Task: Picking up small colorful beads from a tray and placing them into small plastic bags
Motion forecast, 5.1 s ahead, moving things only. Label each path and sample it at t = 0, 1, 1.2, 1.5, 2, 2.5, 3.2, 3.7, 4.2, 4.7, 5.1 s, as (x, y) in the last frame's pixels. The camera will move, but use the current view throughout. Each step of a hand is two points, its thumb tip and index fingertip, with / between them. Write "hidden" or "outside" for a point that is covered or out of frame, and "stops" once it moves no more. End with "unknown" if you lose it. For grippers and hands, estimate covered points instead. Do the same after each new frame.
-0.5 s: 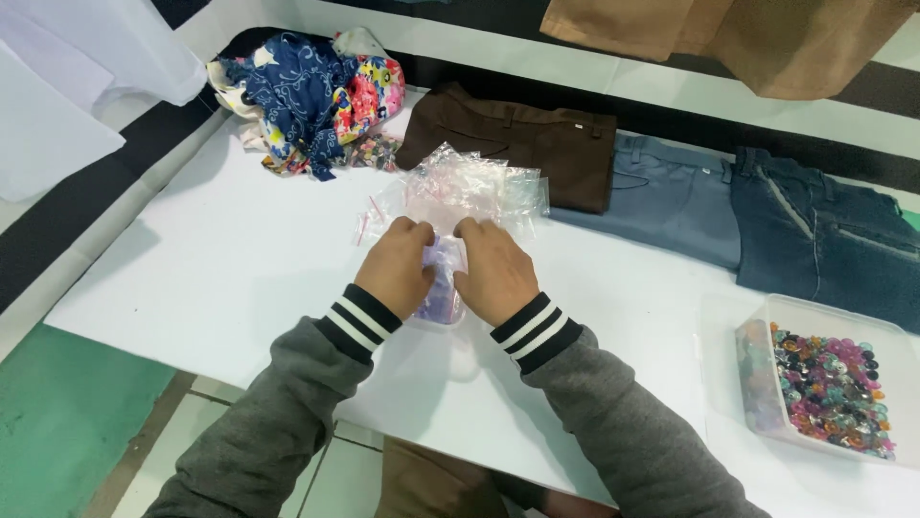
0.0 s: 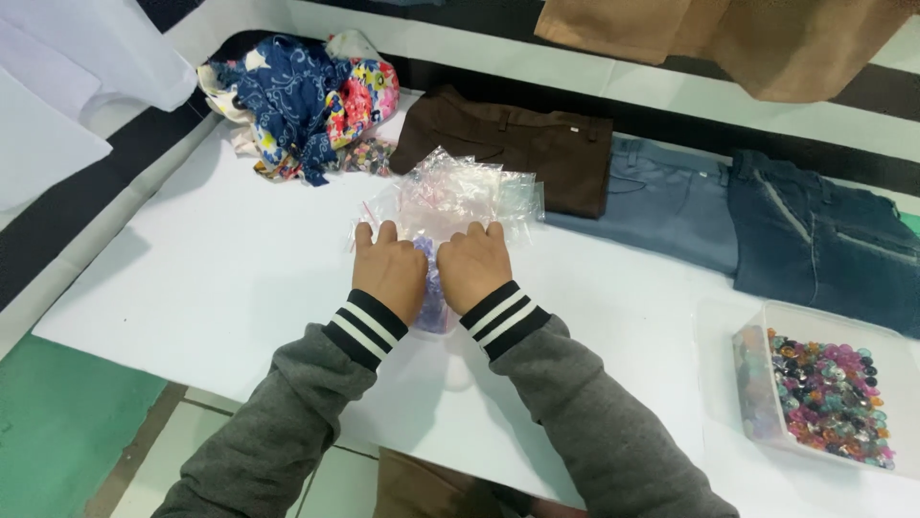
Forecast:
left hand: (407, 272)/(411, 274) (690, 367)/(713, 347) (779, 367)/(831, 348) (782, 371)/(829, 370) (795, 370)/(819, 363) (799, 368)/(816, 361) (859, 368)/(855, 363) (818, 362)/(821, 350) (808, 362)/(818, 346) (805, 351)/(816, 343) (681, 313)/(693, 306)
right hand: (455, 271)/(453, 270) (701, 382)/(687, 358) (838, 390)/(814, 371) (813, 415)/(780, 406) (852, 397)/(830, 376) (835, 381)/(825, 362) (847, 383)/(868, 307) (822, 388)/(806, 348) (845, 368)/(828, 348) (826, 359)/(814, 339) (696, 311)/(690, 300)

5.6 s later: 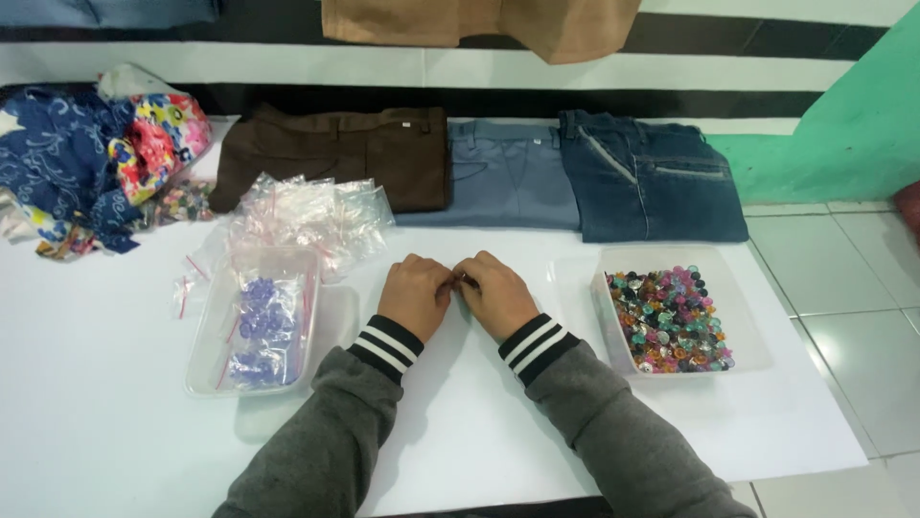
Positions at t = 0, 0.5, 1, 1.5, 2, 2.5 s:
small purple bead: hidden (465, 285) (475, 283) (484, 281) stops
left hand: (443, 291)/(447, 284) (451, 293)/(449, 269) (521, 315)/(530, 301) (650, 332)/(649, 319) (635, 313)/(637, 305) (637, 320)/(635, 307)
right hand: (464, 286)/(455, 280) (466, 296)/(476, 255) (539, 368)/(549, 326) (709, 312)/(698, 307) (721, 311)/(690, 308) (683, 298)/(669, 280)

